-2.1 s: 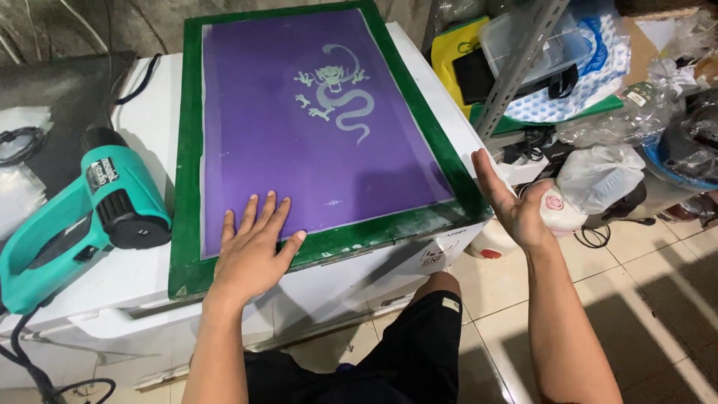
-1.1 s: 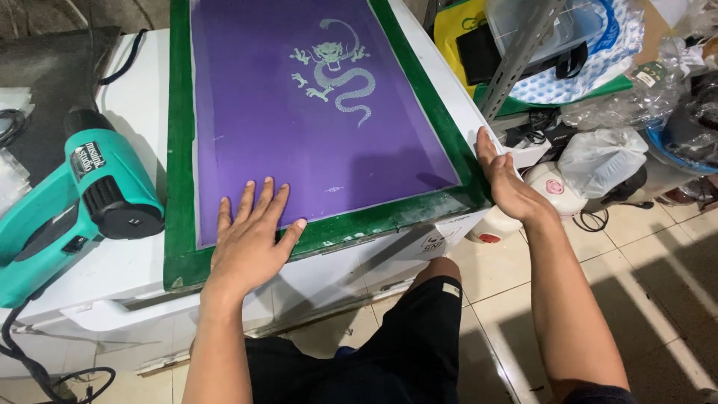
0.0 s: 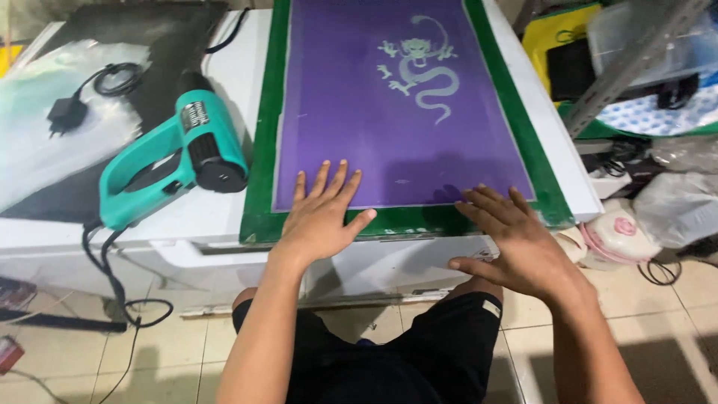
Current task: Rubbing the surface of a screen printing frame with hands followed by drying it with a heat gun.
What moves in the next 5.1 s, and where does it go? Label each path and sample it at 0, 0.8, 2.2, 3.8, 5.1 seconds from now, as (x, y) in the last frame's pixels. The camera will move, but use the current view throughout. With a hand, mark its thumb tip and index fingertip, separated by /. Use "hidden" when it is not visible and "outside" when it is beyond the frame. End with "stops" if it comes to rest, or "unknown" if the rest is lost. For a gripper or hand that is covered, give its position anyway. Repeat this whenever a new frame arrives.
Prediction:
left hand: (373, 210)/(358, 173) (346, 268)/(321, 224) (389, 169)/(364, 138) (418, 253)/(380, 195) (339, 212)/(323, 176)
right hand: (446, 272)/(455, 208) (438, 274)/(458, 197) (458, 168)/(385, 142) (485, 249)/(393, 173) (489, 168)/(499, 138)

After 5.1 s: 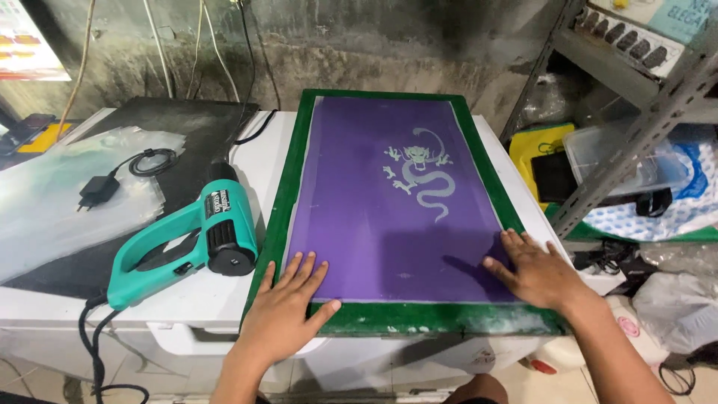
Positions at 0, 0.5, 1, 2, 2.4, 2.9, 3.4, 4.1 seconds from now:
left hand: (339, 301)/(326, 263) (341, 301)/(328, 260) (341, 304)/(328, 254) (401, 214)/(398, 189) (394, 170)/(375, 158) (368, 166)/(346, 154) (370, 173)/(352, 156) (339, 168)/(319, 144)
right hand: (483, 266)/(491, 237) (403, 272)/(393, 235) (449, 232)/(436, 200) (413, 210)/(406, 193) (438, 194)/(439, 178) (473, 176)/(488, 158) (455, 194)/(456, 176) (485, 191)/(497, 167)

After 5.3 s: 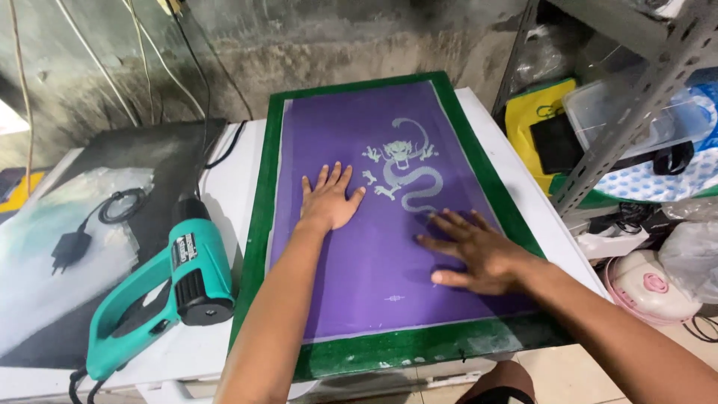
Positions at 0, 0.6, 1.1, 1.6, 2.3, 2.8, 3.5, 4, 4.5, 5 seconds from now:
left hand: (362, 187)/(350, 169) (359, 190)/(348, 171) (359, 190)/(347, 172) (357, 192)/(347, 171) (358, 191)/(347, 172) (371, 201)/(356, 179) (368, 189)/(358, 172) (349, 175)/(344, 161) (346, 174)/(338, 157) (349, 176)/(338, 157)
right hand: (427, 274)/(417, 239) (433, 264)/(429, 229) (423, 235)/(436, 206) (394, 233)/(406, 204) (411, 241)/(421, 214) (427, 241)/(428, 219) (389, 229)/(392, 199) (376, 216)/(381, 192) (380, 186)/(388, 165) (378, 157)/(388, 141)

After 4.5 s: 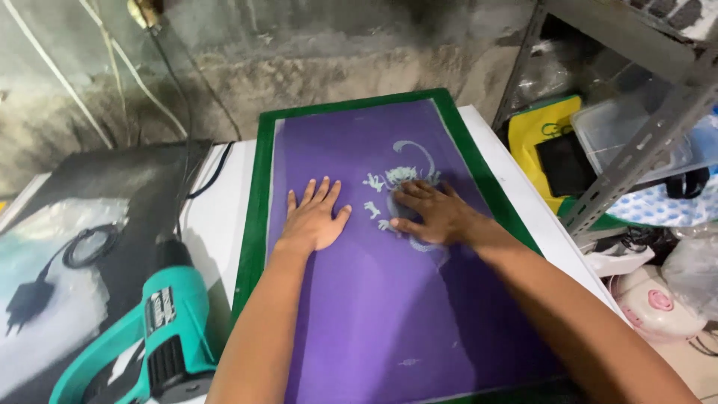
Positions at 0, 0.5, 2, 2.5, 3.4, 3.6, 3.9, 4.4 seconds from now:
right hand: (387, 220)/(393, 193) (382, 185)/(391, 165) (381, 157)/(397, 144) stops

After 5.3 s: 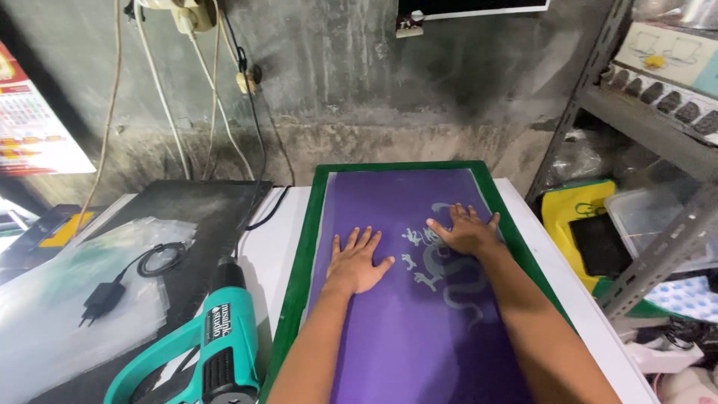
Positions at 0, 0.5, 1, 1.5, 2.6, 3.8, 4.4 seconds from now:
left hand: (391, 256)/(379, 235) (393, 258)/(379, 238) (399, 308)/(384, 279) (398, 391)/(384, 347) (427, 363)/(420, 325) outside/(413, 369) (410, 390)/(401, 345)
right hand: (429, 216)/(452, 208) (435, 247)/(457, 229) (413, 291)/(426, 265) (422, 366)/(435, 327) (431, 345)/(430, 312) (469, 384)/(485, 335) (469, 387)/(473, 340)

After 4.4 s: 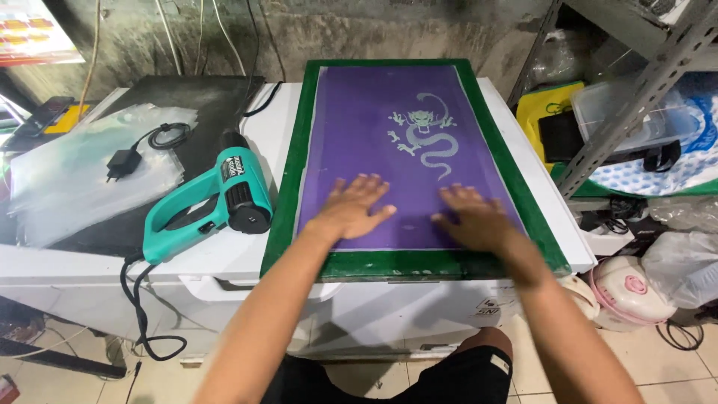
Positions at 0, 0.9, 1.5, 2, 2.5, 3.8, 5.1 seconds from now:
left hand: (389, 205)/(384, 185) (327, 170)/(296, 158) (358, 167)/(341, 154) (400, 187)/(392, 170) (337, 181)/(322, 167) (377, 284)/(354, 238) (370, 268)/(354, 231)
right hand: (435, 219)/(442, 189) (496, 187)/(519, 170) (449, 170)/(458, 157) (416, 183)/(418, 168) (457, 182)/(468, 168) (405, 292)/(437, 239) (406, 285)/(432, 234)

